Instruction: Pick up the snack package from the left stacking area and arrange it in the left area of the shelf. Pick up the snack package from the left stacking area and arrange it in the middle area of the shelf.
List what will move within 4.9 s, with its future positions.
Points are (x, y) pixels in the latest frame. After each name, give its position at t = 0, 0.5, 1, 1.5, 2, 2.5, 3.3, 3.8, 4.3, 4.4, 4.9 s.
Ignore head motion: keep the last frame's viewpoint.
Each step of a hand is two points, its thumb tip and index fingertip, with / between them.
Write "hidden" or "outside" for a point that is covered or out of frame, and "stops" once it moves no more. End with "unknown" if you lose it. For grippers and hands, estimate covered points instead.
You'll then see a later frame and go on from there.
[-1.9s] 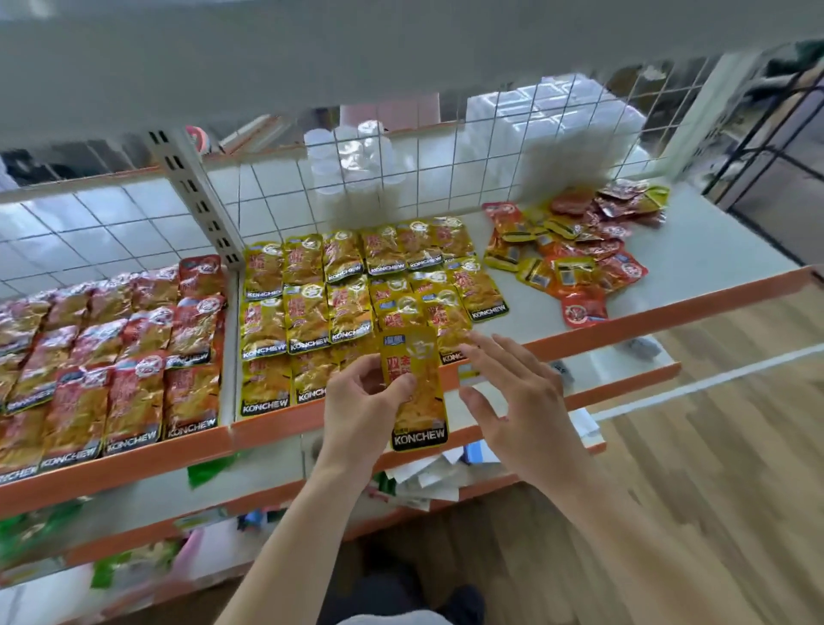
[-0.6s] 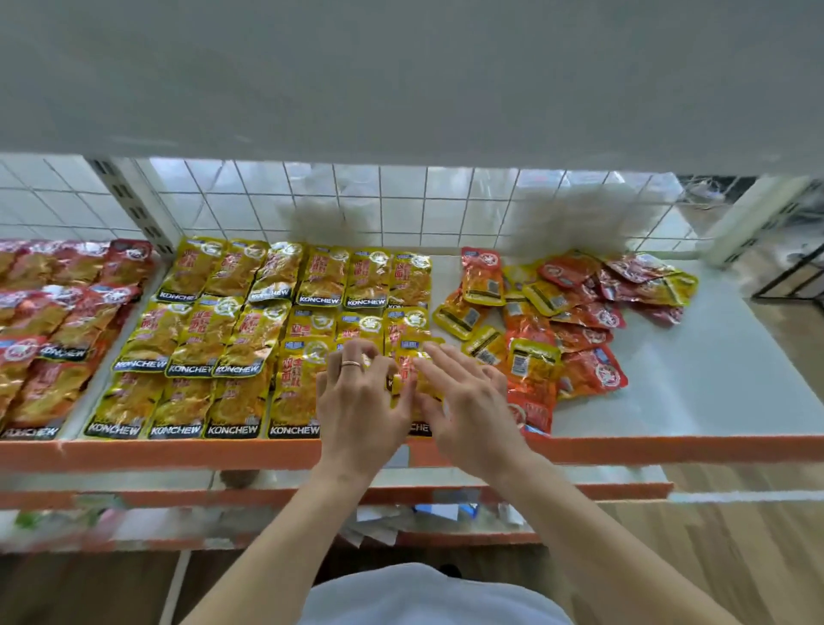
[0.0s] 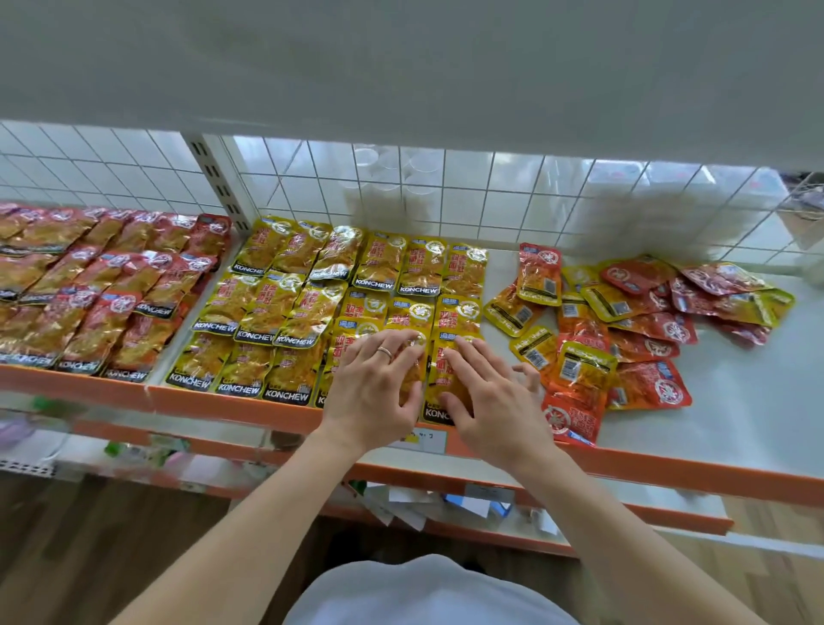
left hand: (417, 384)/(417, 353) (417, 383)/(418, 352) (391, 373)/(393, 346) (6, 406)/outside outside outside outside outside outside outside outside
right hand: (442, 391)/(445, 345) (436, 395)/(439, 353) (428, 392)/(432, 348) outside/(29, 348) outside outside outside outside outside outside outside

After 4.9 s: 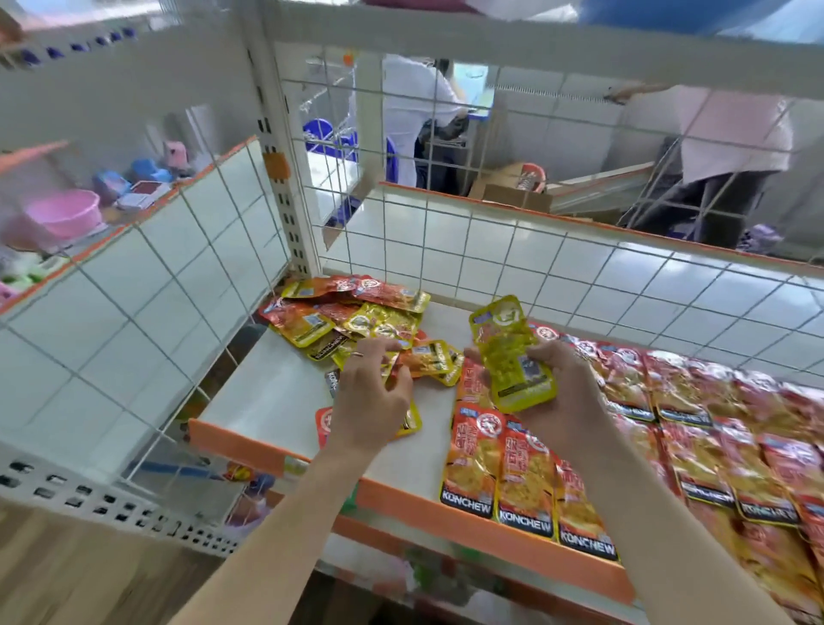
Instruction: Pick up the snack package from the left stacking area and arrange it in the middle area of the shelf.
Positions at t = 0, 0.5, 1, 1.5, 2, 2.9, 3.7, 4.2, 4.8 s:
yellow KONCHEW snack packet: (511, 354) (511, 367) (522, 374) (557, 407) (589, 414) (542, 364) (519, 353) (513, 356) (537, 378)
red KONCHEW snack packet: (429, 361) (436, 358) (430, 353) (450, 393) (480, 396) (448, 327) (451, 334) (453, 327) (453, 327)
left hand: (403, 366)/(399, 348) (416, 371)/(425, 353) (411, 352)/(379, 310) (442, 389)/(446, 383) (483, 399)/(486, 382) (449, 321)/(435, 320) (451, 349)/(461, 322) (453, 346)/(466, 320) (496, 366)/(489, 326)
right hand: (519, 352)/(491, 337) (496, 357)/(510, 363) (517, 367)/(541, 330) (561, 399)/(556, 380) (589, 407)/(585, 389) (543, 356)/(539, 343) (520, 342)/(520, 332) (514, 345)/(520, 336) (549, 377)/(558, 358)

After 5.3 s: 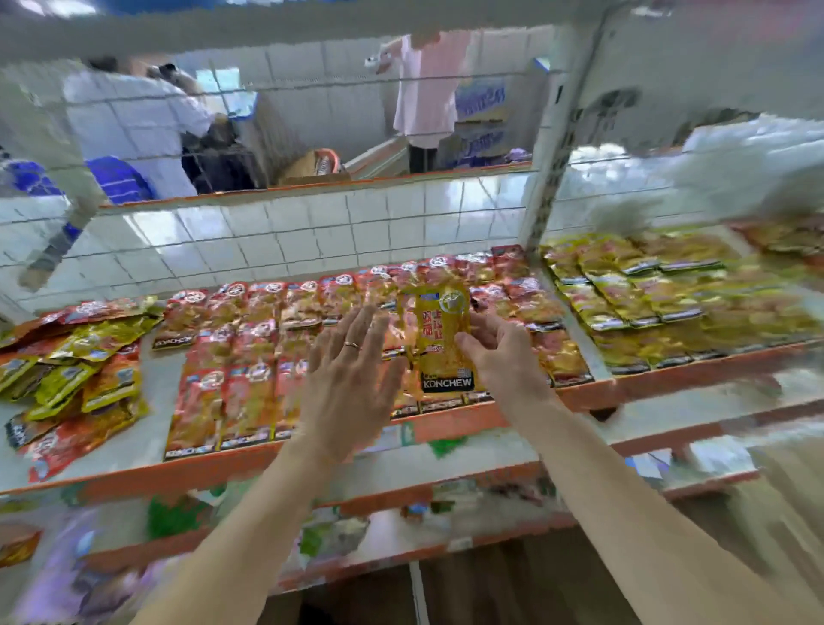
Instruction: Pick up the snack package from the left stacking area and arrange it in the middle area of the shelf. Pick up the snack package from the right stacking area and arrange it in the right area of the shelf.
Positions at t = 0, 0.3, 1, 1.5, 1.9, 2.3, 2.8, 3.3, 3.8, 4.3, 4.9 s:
yellow KONCHEW snack packet: (445, 338) (624, 369) outside (795, 281) (744, 252) (720, 248) stops
left hand: (398, 357)/(384, 321) (585, 386)/(556, 343) (822, 353)/(785, 310) (791, 296)/(750, 265) (753, 267)/(719, 239) (743, 269)/(706, 247) (738, 271)/(706, 253) (740, 268)/(707, 250) outside/(781, 241) outside outside
right hand: (456, 336)/(455, 319) (647, 369)/(643, 349) outside (822, 272)/(818, 263) (764, 241)/(757, 235) (732, 250)/(731, 236) (721, 255)/(712, 234) (725, 249)/(714, 230) (807, 259)/(798, 234) outside outside

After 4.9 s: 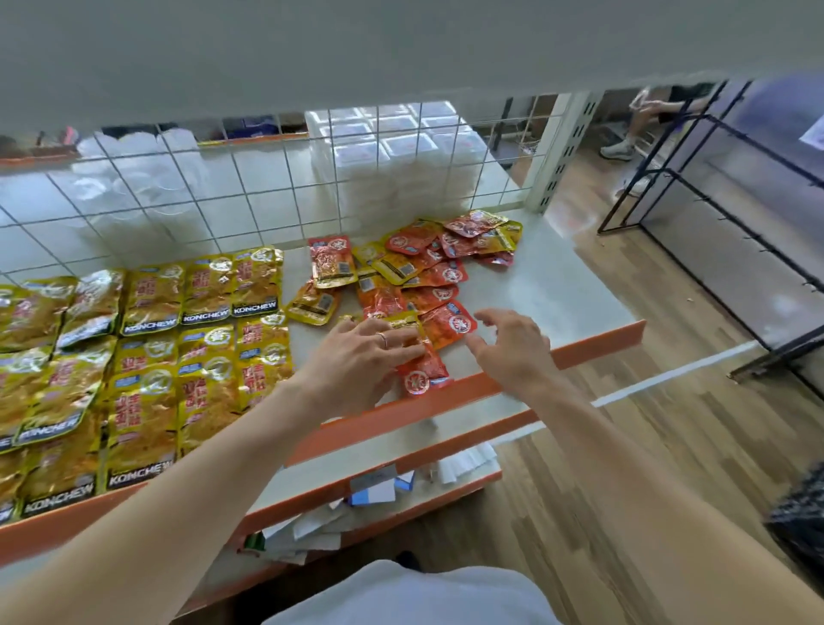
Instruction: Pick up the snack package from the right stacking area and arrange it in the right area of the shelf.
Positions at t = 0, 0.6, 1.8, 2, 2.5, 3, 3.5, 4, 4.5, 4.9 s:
red KONCHEW snack packet: (402, 338) (384, 303) (380, 326) (359, 343) (232, 412) outside outside outside outside outside
red KONCHEW snack packet: (447, 325) (445, 321) (442, 323) (425, 331) (334, 371) (103, 484) outside outside outside outside
left hand: (397, 370)/(427, 340) (361, 298)/(385, 297) (359, 323)/(373, 313) (347, 344)/(353, 328) (231, 412)/(230, 392) outside outside outside outside outside
right hand: (465, 332)/(475, 311) (445, 322)/(460, 325) (451, 320)/(460, 308) (435, 321)/(448, 292) (339, 353)/(331, 344) (95, 479)/(100, 457) outside outside outside outside

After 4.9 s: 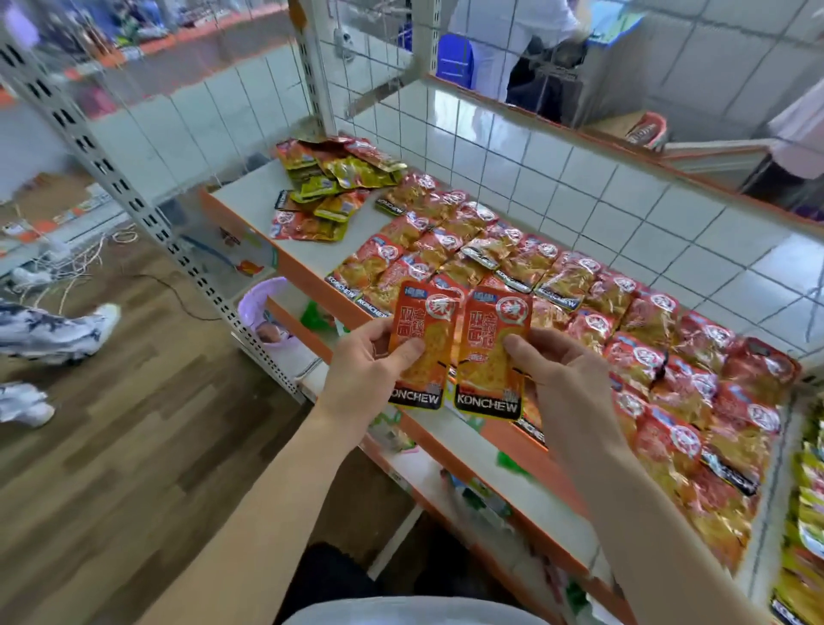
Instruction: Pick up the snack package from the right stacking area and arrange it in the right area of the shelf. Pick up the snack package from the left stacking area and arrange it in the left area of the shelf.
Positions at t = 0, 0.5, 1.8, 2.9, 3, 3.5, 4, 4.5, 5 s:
red KONCHEW snack packet: (422, 345) (307, 267) (380, 214) stops
red KONCHEW snack packet: (493, 352) (368, 277) (390, 230) (340, 248) (339, 248) (331, 250) stops
yellow KONCHEW snack packet: (318, 188) (318, 188) (318, 188) (318, 188) (318, 188) (318, 188) (317, 182) (315, 177) (267, 146)
left hand: (423, 338)/(423, 323) (304, 264)/(305, 252) (381, 204)/(371, 193) (328, 228)/(346, 222) (323, 227)/(344, 220) (387, 202)/(416, 192) (358, 182)/(378, 165) (343, 184)/(338, 175) (240, 111)/(242, 118)
right hand: (507, 337)/(508, 329) (376, 263)/(387, 262) (399, 219)/(406, 216) (338, 236)/(367, 212) (337, 235)/(361, 213) (327, 231)/(351, 209) (337, 219)/(348, 191) (333, 203)/(324, 188) (322, 183)/(325, 166)

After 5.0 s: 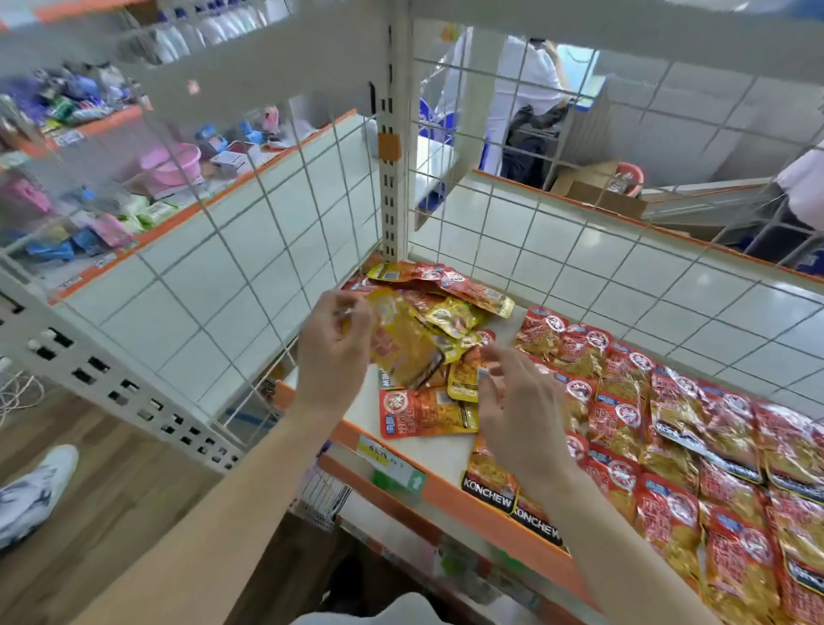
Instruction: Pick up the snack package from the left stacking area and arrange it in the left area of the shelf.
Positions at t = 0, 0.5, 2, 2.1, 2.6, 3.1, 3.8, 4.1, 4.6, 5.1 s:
yellow KONCHEW snack packet: (400, 339) (329, 418) (397, 490) (398, 520) outside outside outside outside outside outside
red KONCHEW snack packet: (372, 298) (365, 292) (507, 501) (517, 540) outside outside outside outside outside outside
left hand: (367, 302)/(372, 313) (334, 417)/(311, 378) (402, 485)/(405, 467) (405, 512)/(408, 492) outside outside outside outside outside outside
right hand: (482, 379)/(479, 352) (364, 322)/(372, 294) (510, 512)/(525, 486) (521, 554)/(536, 517) outside outside outside outside outside outside

